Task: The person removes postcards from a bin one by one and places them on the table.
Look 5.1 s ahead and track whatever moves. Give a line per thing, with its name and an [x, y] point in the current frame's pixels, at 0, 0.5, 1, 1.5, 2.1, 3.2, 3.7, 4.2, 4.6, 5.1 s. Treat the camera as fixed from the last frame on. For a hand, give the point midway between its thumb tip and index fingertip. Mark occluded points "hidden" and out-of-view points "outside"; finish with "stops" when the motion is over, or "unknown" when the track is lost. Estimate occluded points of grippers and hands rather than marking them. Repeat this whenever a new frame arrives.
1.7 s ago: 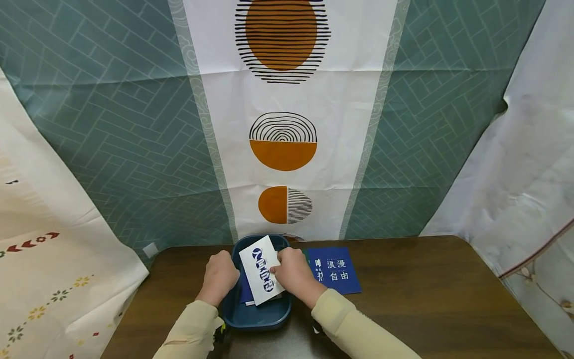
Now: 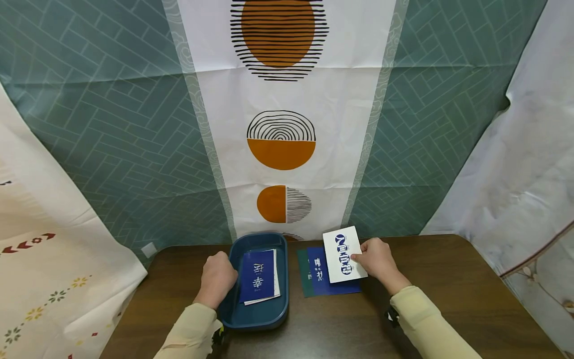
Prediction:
white postcard with blue circles: [344, 254] [349, 263] [355, 264] [353, 267] [348, 271] stops
blue postcard with two white characters: [258, 275] [258, 275] [258, 275] [258, 275] [258, 275] [249, 268] [248, 270] [252, 270] [252, 274] [256, 270]
right hand: [355, 259] [358, 264] [361, 268] [364, 269] [350, 261] [249, 281] [251, 280] [258, 276] [261, 274] [268, 265]

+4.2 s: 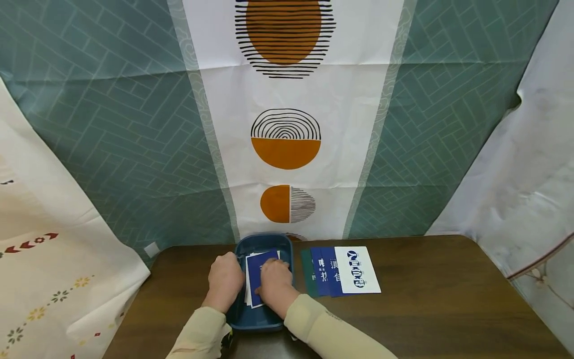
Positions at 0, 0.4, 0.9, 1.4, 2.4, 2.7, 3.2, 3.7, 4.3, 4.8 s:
blue postcard with two white characters: [257, 272] [259, 276] [264, 270] [276, 258] [334, 235] [349, 237] [366, 240] [375, 250] [369, 267] [368, 269]
right hand: [261, 276] [264, 275] [272, 265] [284, 255] [343, 237] [358, 240] [375, 243] [384, 254] [379, 270] [377, 271]

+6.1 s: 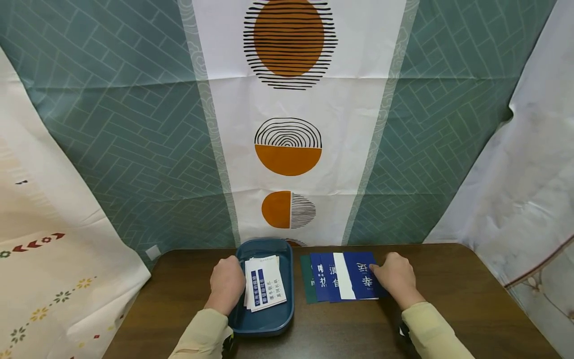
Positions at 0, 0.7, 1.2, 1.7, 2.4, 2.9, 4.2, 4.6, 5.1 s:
right hand: [376, 267] [318, 240] [274, 257] [261, 275] [259, 284] [259, 286] [266, 281] [267, 275] [274, 274]

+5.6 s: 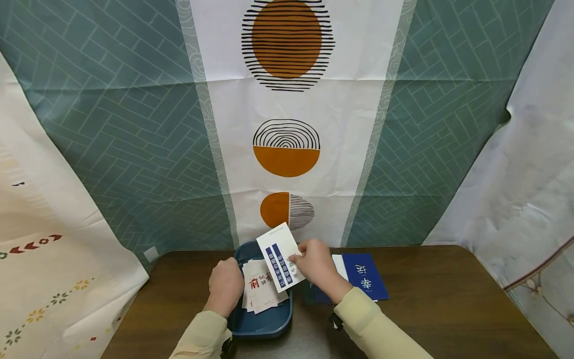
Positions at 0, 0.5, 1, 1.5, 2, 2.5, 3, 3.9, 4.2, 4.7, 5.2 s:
white postcard with two blue stripes: [283, 257] [300, 246] [329, 240] [362, 246] [377, 264] [375, 272] stops
right hand: [289, 259] [311, 252] [339, 242] [372, 251] [387, 271] [386, 279] [385, 280] [367, 267] [338, 258] [286, 260] [255, 279]

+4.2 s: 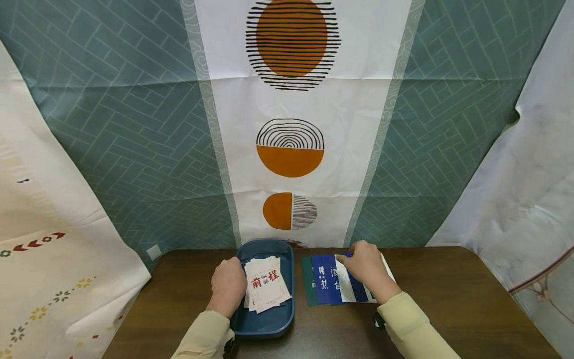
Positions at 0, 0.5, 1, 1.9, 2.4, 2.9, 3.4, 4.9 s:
cream postcard with large red characters: [266, 282] [266, 282] [266, 282] [261, 280] [260, 280] [263, 283] [264, 280] [296, 253]
right hand: [341, 259] [288, 260] [257, 280] [259, 293] [262, 290] [266, 285] [266, 279] [302, 254]

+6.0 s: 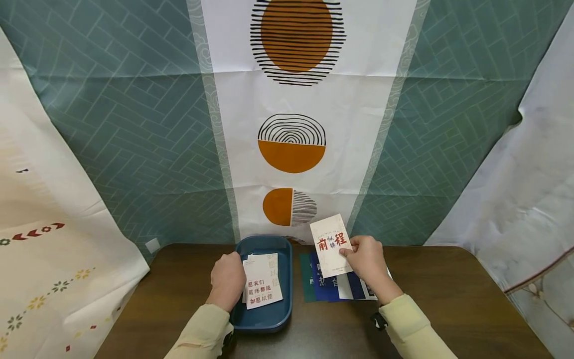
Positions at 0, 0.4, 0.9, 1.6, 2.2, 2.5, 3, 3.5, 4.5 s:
cream postcard with large red characters: [333, 245] [360, 247] [388, 263] [384, 274] [381, 276] [387, 276] stops
right hand: [342, 249] [370, 251] [397, 268] [394, 280] [394, 280] [391, 268] [350, 250] [293, 250] [254, 284]

